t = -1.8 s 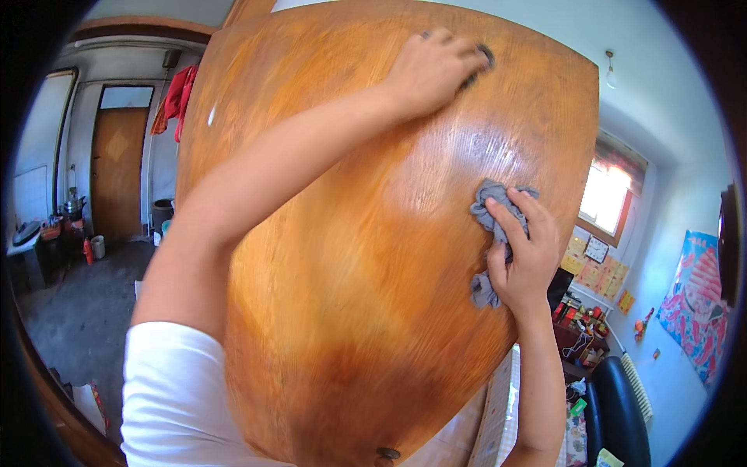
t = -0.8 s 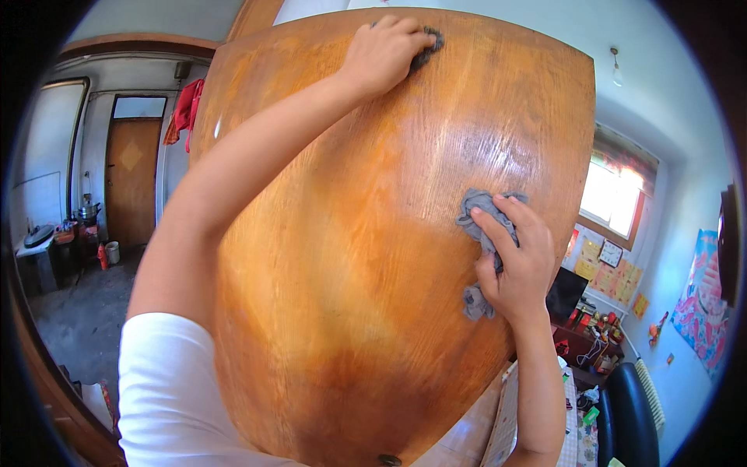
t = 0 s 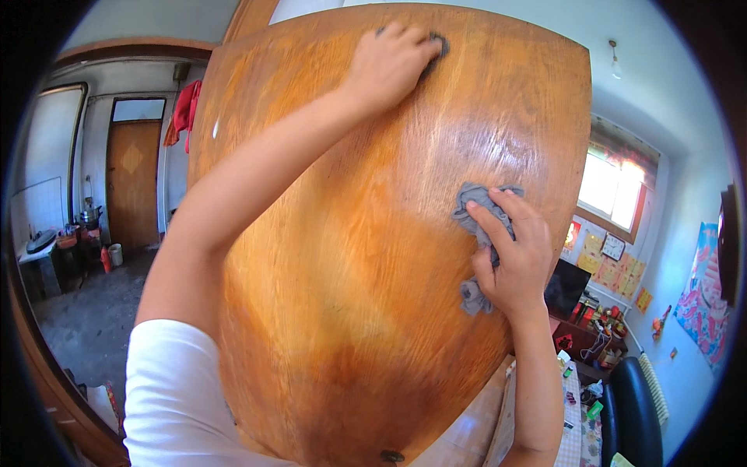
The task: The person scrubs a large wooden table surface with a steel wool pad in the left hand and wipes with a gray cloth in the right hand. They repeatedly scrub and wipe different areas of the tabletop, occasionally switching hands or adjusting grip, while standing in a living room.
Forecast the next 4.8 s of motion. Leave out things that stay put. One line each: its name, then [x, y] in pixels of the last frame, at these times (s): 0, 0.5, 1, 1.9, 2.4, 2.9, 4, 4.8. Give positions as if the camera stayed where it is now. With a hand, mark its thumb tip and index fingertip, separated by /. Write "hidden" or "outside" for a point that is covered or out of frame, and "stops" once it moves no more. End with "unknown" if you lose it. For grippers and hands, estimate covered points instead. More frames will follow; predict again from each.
steel wool pad: [431, 50] [376, 219] [350, 313] [357, 311] [354, 309] [361, 313] [455, 62] [430, 33]
gray cloth: [481, 223] [494, 184] [414, 67] [464, 53] [406, 80] [349, 69] [529, 145] [517, 135]
left hand: [417, 63]/[438, 52] [366, 231]/[385, 213] [340, 330]/[362, 315] [350, 337]/[371, 321] [350, 334]/[368, 318] [358, 340]/[376, 325] [441, 48]/[452, 39] [428, 33]/[436, 26]
right hand: [489, 246]/[474, 207] [515, 181]/[501, 144] [426, 38]/[420, 15] [468, 36]/[457, 13] [419, 61]/[397, 38] [359, 46]/[358, 26] [547, 141]/[521, 103] [536, 138]/[512, 101]

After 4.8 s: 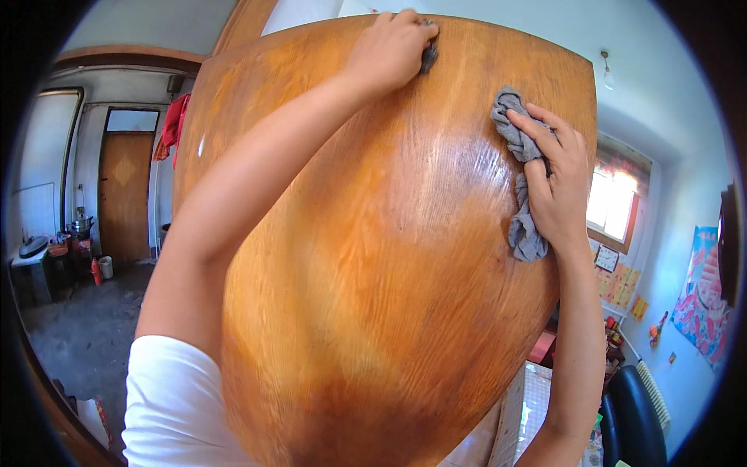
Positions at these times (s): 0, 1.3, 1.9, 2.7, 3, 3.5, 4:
steel wool pad: [427, 47] [423, 42] [435, 73] [424, 56] [425, 63] [424, 45] [416, 25]
gray cloth: [519, 156] [510, 156] [524, 164] [522, 166] [522, 166] [517, 164] [504, 160]
left hand: [424, 47]/[433, 40] [423, 45]/[433, 34] [431, 59]/[443, 48] [412, 45]/[426, 33] [417, 51]/[433, 39] [426, 36]/[426, 32] [424, 26]/[429, 18]

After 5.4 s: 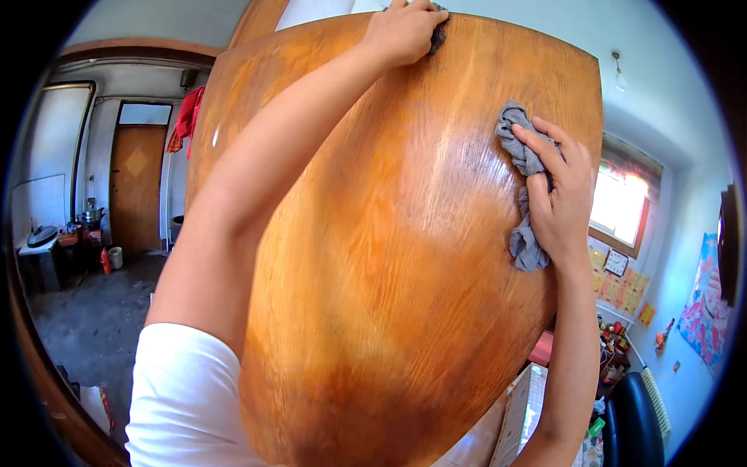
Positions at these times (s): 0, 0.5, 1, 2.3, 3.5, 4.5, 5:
steel wool pad: [438, 32] [445, 32] [506, 74] [500, 70] [350, 308] [367, 307] [364, 307]
gray cloth: [522, 170] [523, 172] [531, 179] [542, 175] [429, 97] [507, 69] [506, 70]
left hand: [427, 31]/[444, 20] [443, 37]/[448, 27] [491, 90]/[511, 74] [489, 99]/[507, 80] [338, 330]/[367, 314] [359, 338]/[380, 320] [358, 337]/[378, 318]
right hand: [543, 171]/[521, 132] [542, 173]/[521, 134] [545, 177]/[526, 138] [559, 170]/[556, 127] [441, 73]/[409, 54] [511, 54]/[490, 27] [510, 52]/[493, 27]

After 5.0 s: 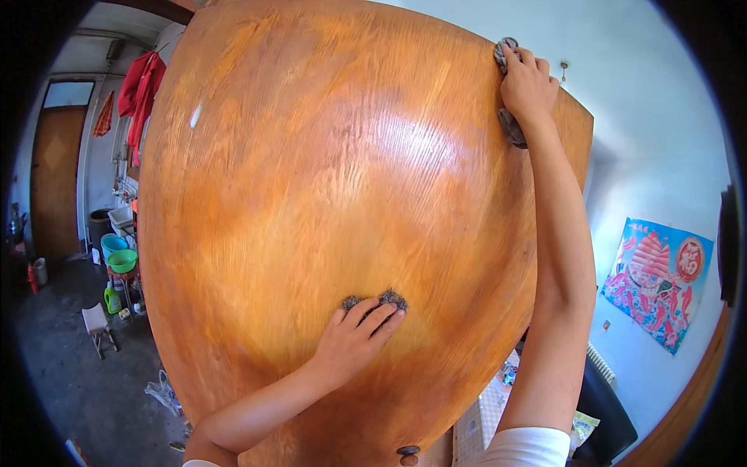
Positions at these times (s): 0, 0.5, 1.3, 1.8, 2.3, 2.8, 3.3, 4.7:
steel wool pad: [379, 304] [378, 302] [372, 301] [375, 301] [381, 303] [375, 299] [400, 270] [457, 133]
gray cloth: [505, 91] [503, 90] [473, 178] [496, 99] [508, 89] [462, 224] [469, 221] [461, 280]
left hand: [376, 333]/[400, 312] [375, 332]/[399, 312] [371, 332]/[394, 310] [375, 332]/[396, 311] [380, 335]/[404, 314] [376, 330]/[394, 309] [396, 294]/[421, 264] [448, 150]/[463, 130]
right hand: [515, 79]/[505, 51] [513, 77]/[504, 50] [493, 170]/[471, 135] [507, 97]/[493, 65] [515, 72]/[508, 46] [476, 207]/[459, 184] [480, 209]/[466, 189] [465, 287]/[460, 269]

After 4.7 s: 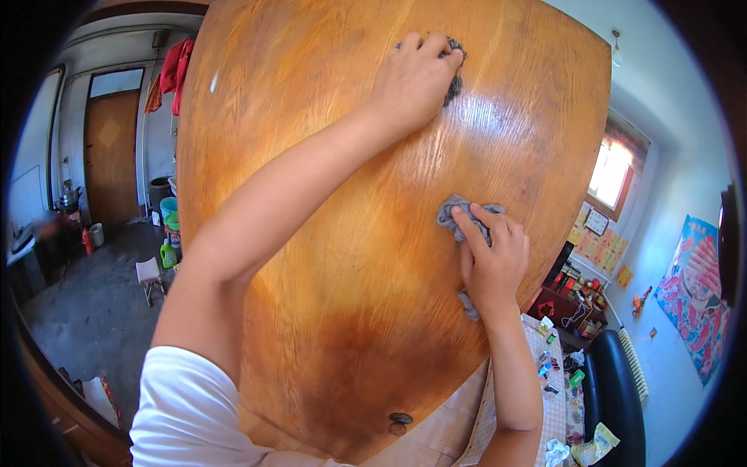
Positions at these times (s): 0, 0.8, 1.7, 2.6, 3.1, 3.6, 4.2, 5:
steel wool pad: [449, 68] [433, 65] [439, 132] [456, 147] [424, 192] [357, 323] [356, 314] [464, 178]
gray cloth: [462, 228] [462, 226] [461, 226] [456, 227] [458, 230] [534, 122] [462, 200] [499, 243]
left hand: [442, 86]/[457, 65] [420, 86]/[447, 64] [427, 140]/[456, 120] [445, 159]/[475, 141] [412, 207]/[442, 186] [352, 332]/[367, 313] [353, 319]/[363, 301] [452, 195]/[473, 171]
right hand: [470, 238]/[458, 212] [468, 237]/[458, 210] [466, 236]/[458, 212] [464, 240]/[454, 212] [461, 243]/[449, 216] [542, 97]/[529, 70] [475, 194]/[441, 176] [503, 257]/[489, 231]

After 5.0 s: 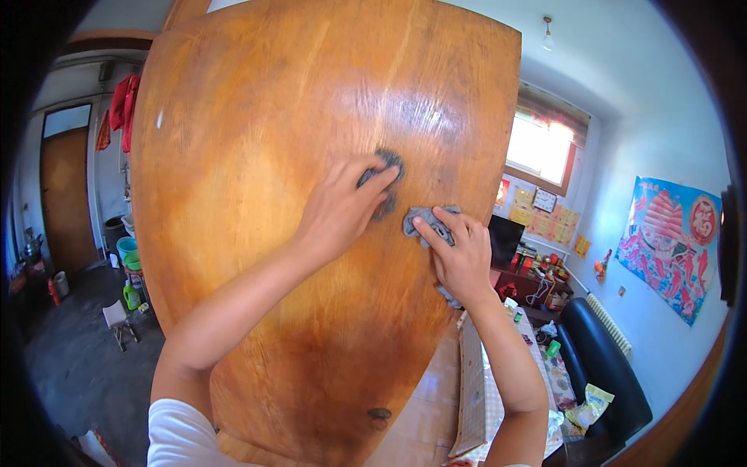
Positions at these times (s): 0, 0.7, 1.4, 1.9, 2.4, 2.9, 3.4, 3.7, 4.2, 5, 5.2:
steel wool pad: [383, 177] [394, 116] [402, 104] [419, 45] [412, 59] [414, 56] [420, 21] [402, 0] [400, 1] [494, 33] [482, 47]
gray cloth: [430, 231] [423, 229] [420, 229] [417, 227] [415, 230] [416, 230] [413, 230] [409, 231] [409, 230] [413, 230] [407, 230]
left hand: [375, 196]/[390, 170] [388, 139]/[409, 112] [394, 119]/[416, 95] [402, 46]/[425, 32] [402, 62]/[422, 45] [402, 55]/[425, 38] [410, 22]/[418, 12] [406, 3]/[393, 3] [399, 11]/[395, 6] [488, 38]/[488, 32] [480, 39]/[482, 31]
right hand: [436, 244]/[416, 222] [431, 244]/[415, 221] [426, 246]/[412, 222] [424, 246]/[410, 223] [426, 250]/[410, 226] [428, 251]/[411, 227] [424, 252]/[408, 227] [416, 251]/[403, 228] [422, 252]/[405, 226] [420, 253]/[408, 227] [414, 252]/[403, 227]

